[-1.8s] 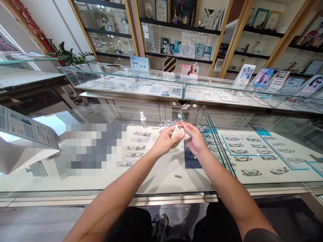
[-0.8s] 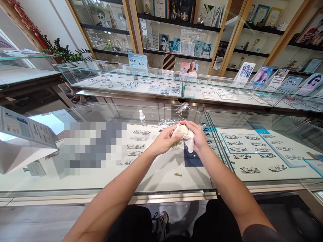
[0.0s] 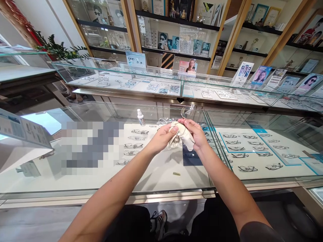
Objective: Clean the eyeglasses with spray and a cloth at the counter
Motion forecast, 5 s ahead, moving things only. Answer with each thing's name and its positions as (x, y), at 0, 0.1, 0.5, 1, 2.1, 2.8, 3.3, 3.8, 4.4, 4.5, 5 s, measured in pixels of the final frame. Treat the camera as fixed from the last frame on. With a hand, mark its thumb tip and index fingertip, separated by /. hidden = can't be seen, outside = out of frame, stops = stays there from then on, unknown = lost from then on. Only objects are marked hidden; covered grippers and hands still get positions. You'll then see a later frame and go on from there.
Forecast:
thin rose-gold eyeglasses: (185, 118) (187, 116) (196, 113) (194, 120) (186, 116) (188, 93) (184, 96) (178, 81) (181, 81) stops
cream cleaning cloth: (182, 134) (181, 134) (168, 119) (185, 124) (100, 158) (96, 149) stops
left hand: (179, 127)/(182, 130) (179, 127)/(181, 130) (165, 116)/(168, 120) (186, 135)/(191, 130) (122, 132)/(111, 130) (196, 105)/(184, 76) (190, 105)/(181, 84) (170, 88)/(156, 73) (171, 88)/(159, 75) (171, 88)/(159, 74) (171, 87)/(161, 72)
right hand: (184, 121)/(182, 122) (185, 120)/(182, 120) (195, 114)/(194, 116) (192, 117)/(191, 115) (192, 119)/(192, 126) (203, 96)/(203, 106) (197, 94)/(195, 105) (192, 94)/(197, 80) (196, 92)/(199, 78) (195, 93)/(198, 78) (195, 93)/(201, 81)

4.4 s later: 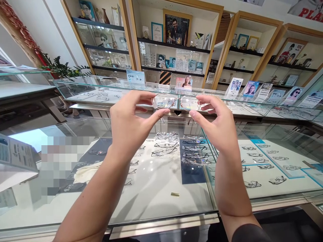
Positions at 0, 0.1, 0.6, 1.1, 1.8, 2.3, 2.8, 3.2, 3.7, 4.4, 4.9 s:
left hand: (169, 109)/(158, 98) (169, 109)/(158, 97) (170, 108)/(160, 95) (175, 111)/(164, 100) (175, 113)/(165, 102) (175, 113)/(166, 104) (175, 113)/(167, 103) (173, 110)/(163, 98) (170, 110)/(162, 98) (163, 108)/(154, 92) (170, 108)/(160, 93)
right hand: (193, 112)/(194, 99) (192, 113)/(194, 99) (192, 112)/(196, 101) (196, 113)/(196, 103) (196, 113)/(195, 103) (196, 113)/(194, 103) (196, 114)/(194, 104) (194, 113)/(196, 104) (194, 112)/(195, 102) (204, 102)/(196, 100) (205, 104)/(195, 100)

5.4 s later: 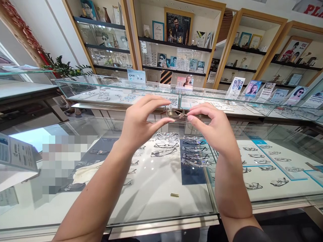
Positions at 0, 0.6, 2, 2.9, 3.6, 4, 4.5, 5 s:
thin rose-gold eyeglasses: (178, 113) (180, 117) (179, 130) (170, 160) (166, 162) stops
dark-framed eyeglasses: (164, 153) (164, 153) (164, 153) (164, 153) (168, 151) (166, 151) (173, 137) (176, 139)
left hand: (175, 120)/(172, 105) (177, 126)/(174, 106) (172, 127)/(169, 132) (165, 158)/(165, 162) (164, 149)/(163, 150) (165, 149)/(164, 152) (171, 135)/(170, 138) (175, 139)/(173, 141)
right hand: (190, 117)/(188, 119) (186, 120)/(187, 125) (188, 128)/(202, 137) (192, 133)/(204, 140) (191, 134)/(202, 141) (189, 136)/(200, 142) (177, 144)/(176, 143) (179, 143)/(180, 144)

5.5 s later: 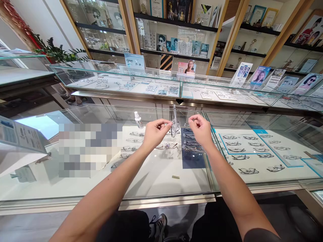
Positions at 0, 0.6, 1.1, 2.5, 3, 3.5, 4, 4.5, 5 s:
dark-framed eyeglasses: (174, 122) (176, 125) (178, 128) (172, 122) (172, 123) (170, 125) (174, 124) (182, 123) (185, 123)
left hand: (172, 124)/(171, 127) (174, 126)/(172, 129) (178, 130)/(177, 132) (165, 116)/(162, 118) (170, 120)/(168, 122) (171, 122)/(170, 123) (176, 127)/(175, 128) (149, 115)/(143, 108) unknown
right hand: (190, 121)/(189, 123) (191, 119)/(194, 118) (182, 124)/(182, 126) (189, 118)/(190, 121) (191, 120)/(196, 116) (179, 129)/(180, 129) (173, 132)/(174, 126) (182, 125)/(179, 122) (187, 121)/(184, 122)

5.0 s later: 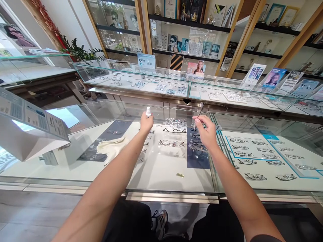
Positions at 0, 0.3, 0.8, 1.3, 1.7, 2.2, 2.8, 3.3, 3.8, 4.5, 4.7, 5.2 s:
dark-framed eyeglasses: (197, 121) (195, 120) (184, 122) (188, 119) (193, 118) (193, 119) (195, 117) (197, 117) (196, 119) (195, 118) (195, 118) (190, 119)
cream cleaning cloth: (112, 148) (112, 148) (112, 148) (112, 148) (112, 148) (112, 148) (112, 148) (112, 148) (113, 157) (142, 140) (158, 131) (185, 121)
small white spray bottle: (156, 115) (160, 114) (173, 122) (175, 123) (176, 125) (151, 111) (144, 115) stops
right hand: (196, 119)/(192, 121) (193, 121)/(189, 122) (185, 126)/(180, 130) (189, 123)/(184, 127) (193, 120)/(188, 122) (195, 119)/(190, 122) (197, 117)/(192, 120) (199, 117)/(194, 118) (198, 119)/(193, 120) (197, 119)/(192, 121) (196, 119)/(191, 122) (191, 122)/(187, 127)

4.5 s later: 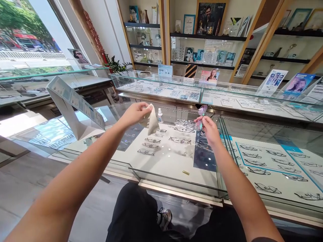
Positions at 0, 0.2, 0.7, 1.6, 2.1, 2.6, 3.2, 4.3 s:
dark-framed eyeglasses: (201, 118) (201, 117) (196, 117) (192, 121) (191, 122) stops
cream cleaning cloth: (156, 126) (168, 118) (188, 114) (187, 114) (187, 114) (189, 115) (192, 115) (188, 117)
right hand: (202, 118)/(197, 120) (201, 118)/(197, 121) (196, 120)/(193, 124) (192, 122)/(189, 127) (191, 124)/(188, 129) (191, 124)/(188, 130) (191, 124)/(188, 131) (190, 126)/(187, 131)

